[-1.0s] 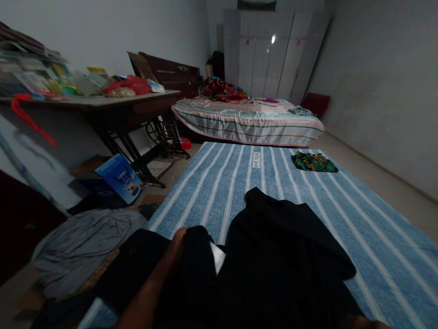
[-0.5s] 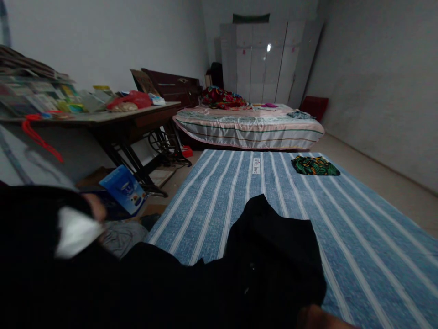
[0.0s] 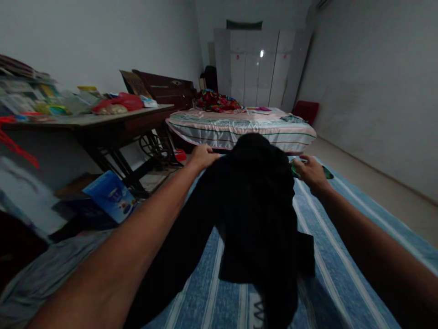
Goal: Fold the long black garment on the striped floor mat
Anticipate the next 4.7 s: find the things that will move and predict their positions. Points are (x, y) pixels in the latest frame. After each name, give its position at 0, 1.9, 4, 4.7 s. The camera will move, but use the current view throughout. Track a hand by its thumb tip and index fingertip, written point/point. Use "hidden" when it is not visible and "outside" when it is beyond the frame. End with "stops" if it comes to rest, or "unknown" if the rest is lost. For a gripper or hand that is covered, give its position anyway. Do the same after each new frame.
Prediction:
long black garment: (253, 210) (254, 211) (249, 265) (247, 254)
left hand: (220, 155)/(214, 153) (219, 227)/(215, 229) (169, 279)/(167, 264) (160, 304)/(160, 293)
right hand: (293, 155)/(294, 155) (297, 226)/(302, 234) (346, 272)/(328, 255) (346, 291)/(338, 289)

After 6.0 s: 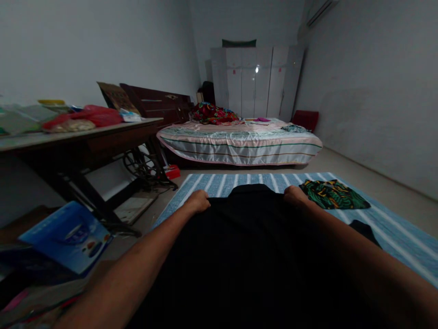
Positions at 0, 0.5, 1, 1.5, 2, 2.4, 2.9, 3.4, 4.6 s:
long black garment: (246, 270) (244, 256) (250, 259) (252, 258) (251, 259) (251, 277) (255, 320) outside outside
left hand: (207, 207)/(209, 207) (207, 178)/(207, 174) (230, 202)/(227, 203) (215, 201)/(213, 198) (216, 210)/(215, 204) (189, 226)/(188, 219) (147, 260)/(151, 262) outside outside
right hand: (283, 198)/(285, 200) (279, 176)/(278, 173) (268, 186)/(271, 185) (288, 180)/(287, 181) (271, 204)/(272, 203) (279, 224)/(276, 217) (309, 262)/(305, 252) unknown

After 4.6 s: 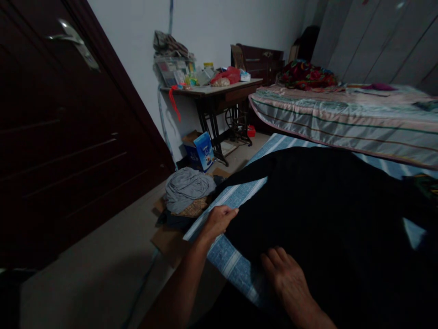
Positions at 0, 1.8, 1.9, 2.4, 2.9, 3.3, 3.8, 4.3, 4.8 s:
long black garment: (325, 224) (317, 213) (317, 213) (318, 212) (328, 210) (325, 210) (329, 206) (326, 198) (326, 202)
left hand: (238, 210)/(234, 219) (235, 211)/(229, 208) (235, 211)/(229, 208) (238, 210)/(227, 204) (235, 211)/(226, 203) (291, 287)/(303, 271) (304, 283)/(305, 268) (292, 189)/(291, 188) (291, 280)/(309, 278)
right hand: (272, 268)/(261, 261) outside/(371, 310) outside/(370, 311) outside outside/(411, 328) outside/(398, 322) (416, 259)/(390, 258) (391, 205)/(378, 200) (377, 273)/(360, 268)

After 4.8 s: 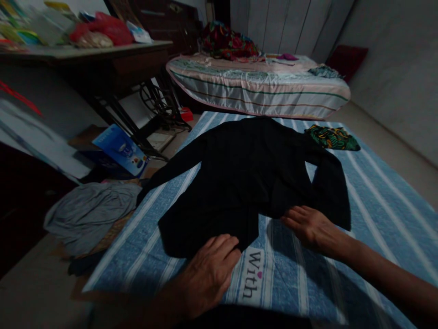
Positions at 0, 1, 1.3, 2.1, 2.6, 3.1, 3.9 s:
left hand: (227, 272)/(243, 259) (217, 194)/(206, 209) (213, 179)/(201, 197) (245, 244)/(234, 254) (231, 259)/(237, 259) (245, 244)/(238, 256) (237, 244)/(231, 260)
right hand: (290, 223)/(281, 223) (292, 206)/(286, 207) (298, 215)/(293, 221) (242, 260)/(234, 258) (291, 241)/(283, 241) (283, 204)/(281, 205) (270, 208)/(275, 197)

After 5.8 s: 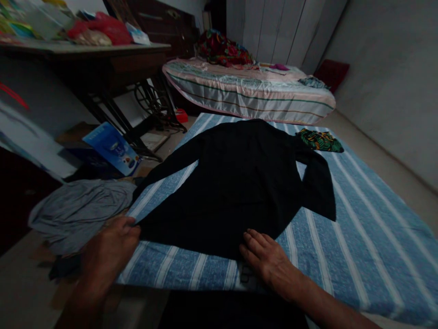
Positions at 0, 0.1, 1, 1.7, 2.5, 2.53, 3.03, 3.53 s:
right hand: (248, 260)/(239, 248) (249, 260)/(239, 250) (257, 217)/(255, 217) (277, 248)/(284, 243) (279, 231)/(273, 227) (280, 231)/(274, 225) (283, 237)/(273, 226) (282, 246)/(270, 232)

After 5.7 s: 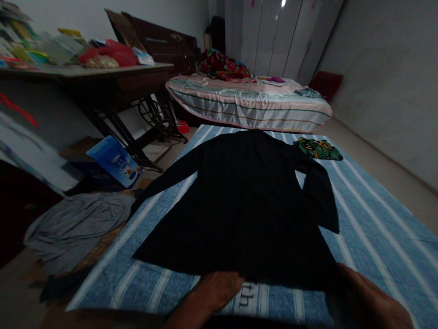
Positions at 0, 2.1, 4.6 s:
left hand: (239, 281)/(239, 292) (246, 263)/(253, 232) (268, 197)/(267, 190)

